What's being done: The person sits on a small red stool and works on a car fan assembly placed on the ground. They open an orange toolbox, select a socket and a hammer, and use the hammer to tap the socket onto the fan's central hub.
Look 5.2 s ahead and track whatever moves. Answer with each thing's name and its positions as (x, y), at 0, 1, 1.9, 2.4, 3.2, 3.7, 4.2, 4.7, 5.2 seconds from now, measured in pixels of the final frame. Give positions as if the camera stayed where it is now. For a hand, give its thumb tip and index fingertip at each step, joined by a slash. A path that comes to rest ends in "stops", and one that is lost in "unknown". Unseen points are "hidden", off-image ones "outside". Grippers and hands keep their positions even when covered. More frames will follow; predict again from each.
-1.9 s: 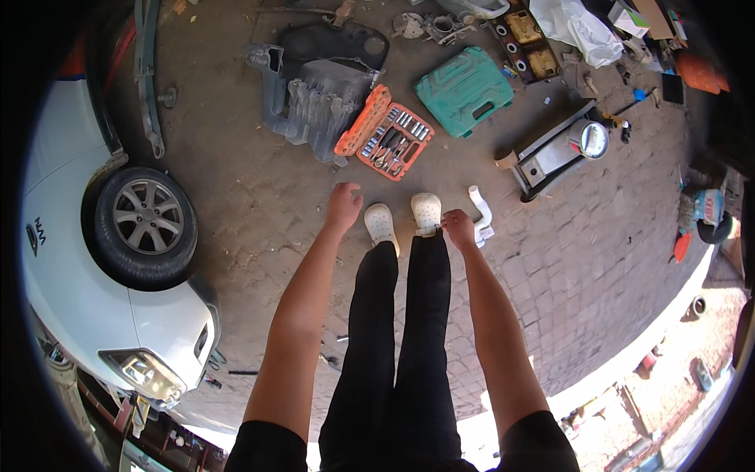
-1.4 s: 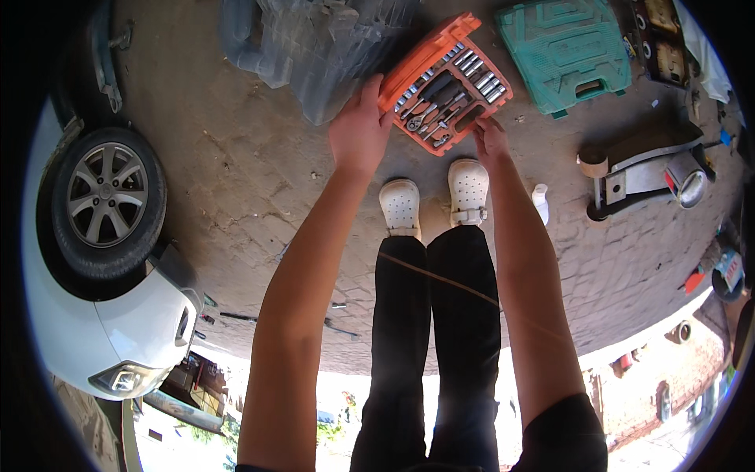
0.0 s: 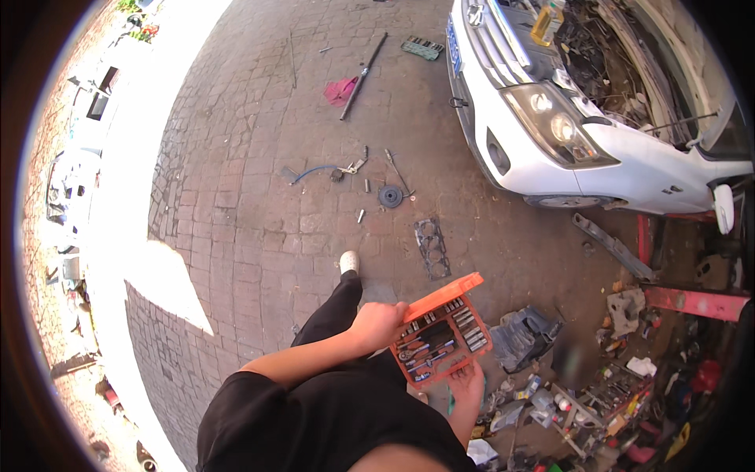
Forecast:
orange socket set case: (439, 333) (308, 14) outside outside outside outside outside outside outside
left hand: (409, 325)/(402, 313) (284, 21)/(278, 26) outside outside outside outside outside outside outside
right hand: (475, 357)/(463, 356) (353, 23)/(348, 31) outside outside outside outside outside outside outside

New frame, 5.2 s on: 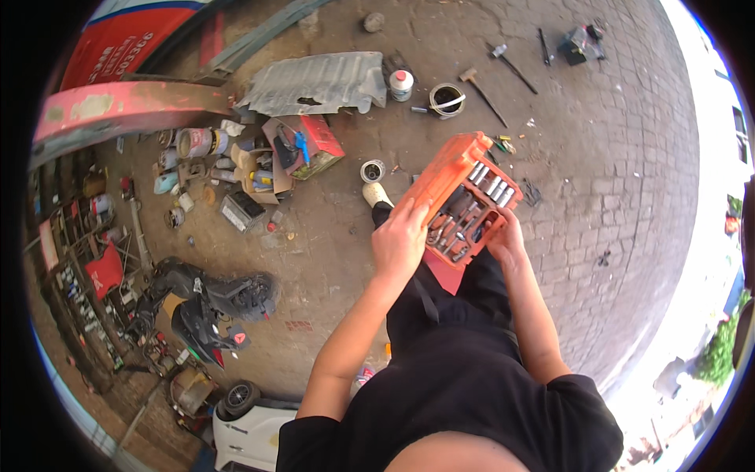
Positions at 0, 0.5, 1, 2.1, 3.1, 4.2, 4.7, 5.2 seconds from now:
orange socket set case: (462, 203) (427, 184) (446, 148) (442, 140) stops
left hand: (423, 226)/(424, 203) (397, 184)/(397, 174) (429, 134)/(433, 129) (455, 177)/(464, 166) (425, 245)/(424, 234) (427, 249)/(425, 231) (422, 249)/(421, 232) (429, 246)/(427, 232)
right hand: (500, 207)/(492, 206) (452, 199)/(443, 200) (455, 168)/(449, 171) (438, 268)/(440, 266) (452, 218)/(454, 217) (437, 155)/(441, 148) (446, 147)/(447, 142) (451, 148)/(452, 143)

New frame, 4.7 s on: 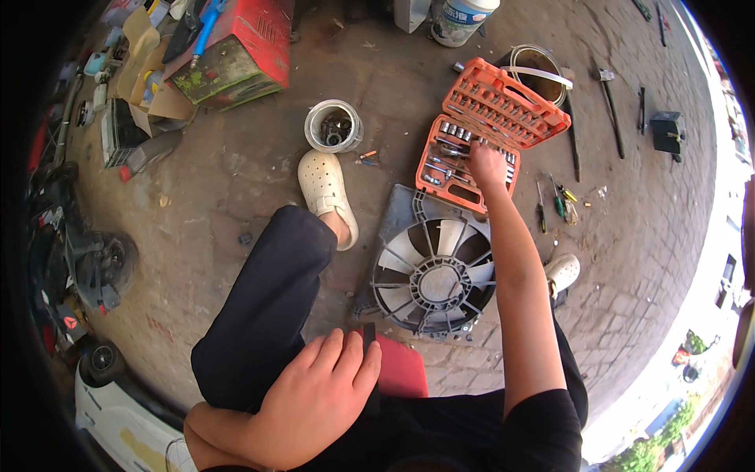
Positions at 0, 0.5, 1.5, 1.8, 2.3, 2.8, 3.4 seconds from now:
ratchet wrench: hidden hidden (504, 201) (551, 316) (548, 392) (527, 393) (499, 380)
black-handled socket driver: hidden hidden (477, 224) (532, 356) (517, 359) (504, 366) (501, 364)
left hand: (359, 389)/(373, 346) (380, 385)/(388, 351) (404, 336)/(394, 307) (528, 355)/(528, 323) (525, 309)/(527, 324) (523, 321)/(512, 327) (511, 323)/(500, 316)
right hand: (469, 161)/(475, 152) (482, 164)/(487, 157) (479, 237)/(480, 227) (507, 365)/(523, 331) (568, 402)/(528, 397) (498, 412)/(513, 391) (470, 399)/(502, 386)

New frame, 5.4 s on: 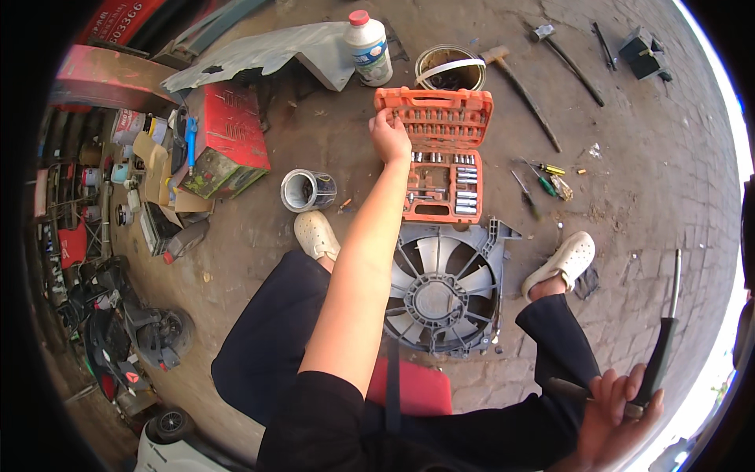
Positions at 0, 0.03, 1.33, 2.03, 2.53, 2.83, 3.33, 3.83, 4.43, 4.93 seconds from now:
ratchet wrench: (590, 398) (591, 395) (578, 387) (577, 386) (574, 389) (570, 393) (584, 409) (595, 422) stops
black-handled socket driver: (667, 330) (669, 328) (656, 316) (654, 313) (656, 312) (650, 313) (649, 335) (656, 353) stops
small metal bit socket: hidden hidden hidden (388, 122) (376, 117) (383, 152) (435, 279) (432, 274) (437, 271) (439, 271)
left hand: (398, 119)/(389, 110) (398, 118)/(389, 110) (389, 122)/(382, 113) (390, 123)/(383, 115) (379, 118)/(376, 116) (381, 153)/(379, 154) (432, 279)/(433, 274) (436, 276)/(434, 272) (440, 277)/(439, 269) (438, 269)/(435, 266)
right hand: (667, 378)/(631, 395) (667, 379)/(631, 392) (658, 374)/(625, 384) (651, 374)/(625, 385) (660, 374)/(625, 386) (661, 374)/(619, 392) (654, 374)/(620, 393) (653, 382)/(622, 400) stops

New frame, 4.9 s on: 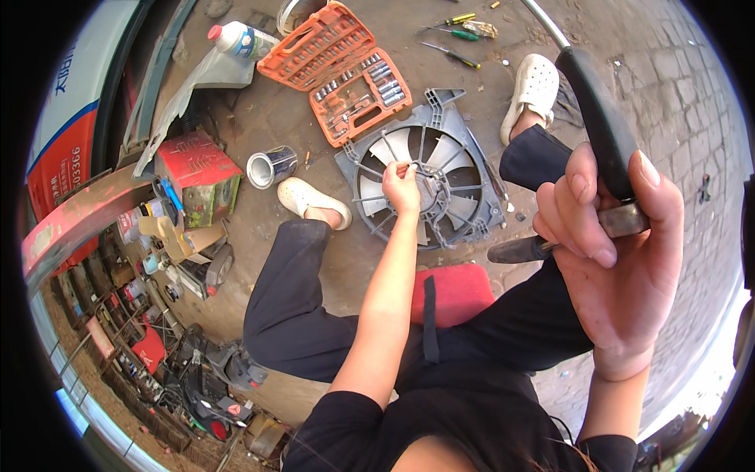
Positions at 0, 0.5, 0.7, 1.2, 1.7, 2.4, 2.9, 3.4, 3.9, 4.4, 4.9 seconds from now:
ratchet wrench: (554, 243) (562, 243) (565, 242) (564, 247) (555, 252) (520, 252) (428, 208) (389, 193) (369, 189) (369, 189) (378, 187)
black-handled socket driver: (580, 73) (588, 76) (590, 77) (591, 78) (583, 78) (558, 75) (467, 47) (418, 54) (400, 58) (400, 60) (412, 56)
small metal bit socket: (412, 168) (410, 170) (412, 174) (414, 170) (414, 166) (345, 126) (291, 79) hidden hidden hidden hidden
left hand: (410, 166)/(405, 165) (412, 171)/(408, 170) (412, 176)/(409, 171) (412, 172)/(408, 167) (417, 172)/(413, 169) (344, 135)/(341, 133) (293, 78)/(289, 81) (294, 74)/(282, 76) (293, 73)/(291, 70) (329, 70)/(323, 69) (392, 91)/(380, 94)

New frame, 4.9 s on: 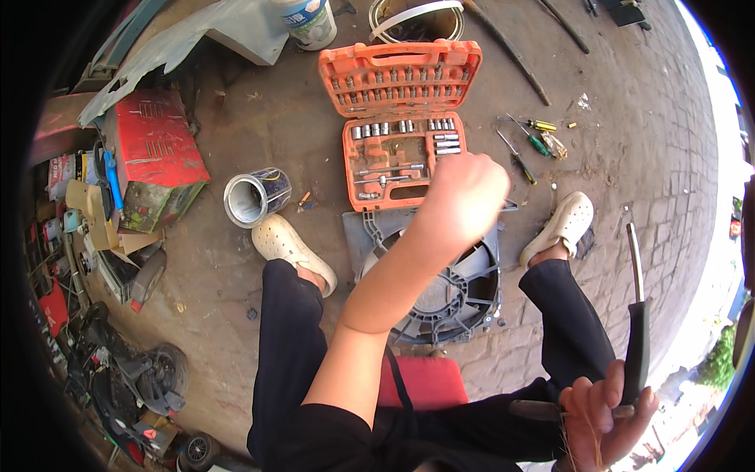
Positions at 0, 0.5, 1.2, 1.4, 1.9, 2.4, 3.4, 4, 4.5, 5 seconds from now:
ratchet wrench: (563, 412) (564, 413) (566, 414) (564, 413) (560, 412) (562, 411) (558, 412) (560, 410) (563, 414) (575, 425)
black-handled socket driver: (639, 313) (640, 307) (639, 313) (640, 312) (640, 312) (641, 312) (638, 311) (640, 311) (645, 318) (646, 335)
small metal bit socket: hidden hidden hidden hidden hidden hidden hidden hidden (438, 85) (456, 143)
left hand: (493, 205)/(476, 199) (590, 383)/(621, 340) (506, 402)/(530, 367) (504, 358)/(511, 335) (484, 191)/(472, 180) (430, 104)/(417, 88) (427, 94)/(414, 69) (422, 83)/(415, 76) (432, 86)/(429, 80) (452, 155)/(456, 145)

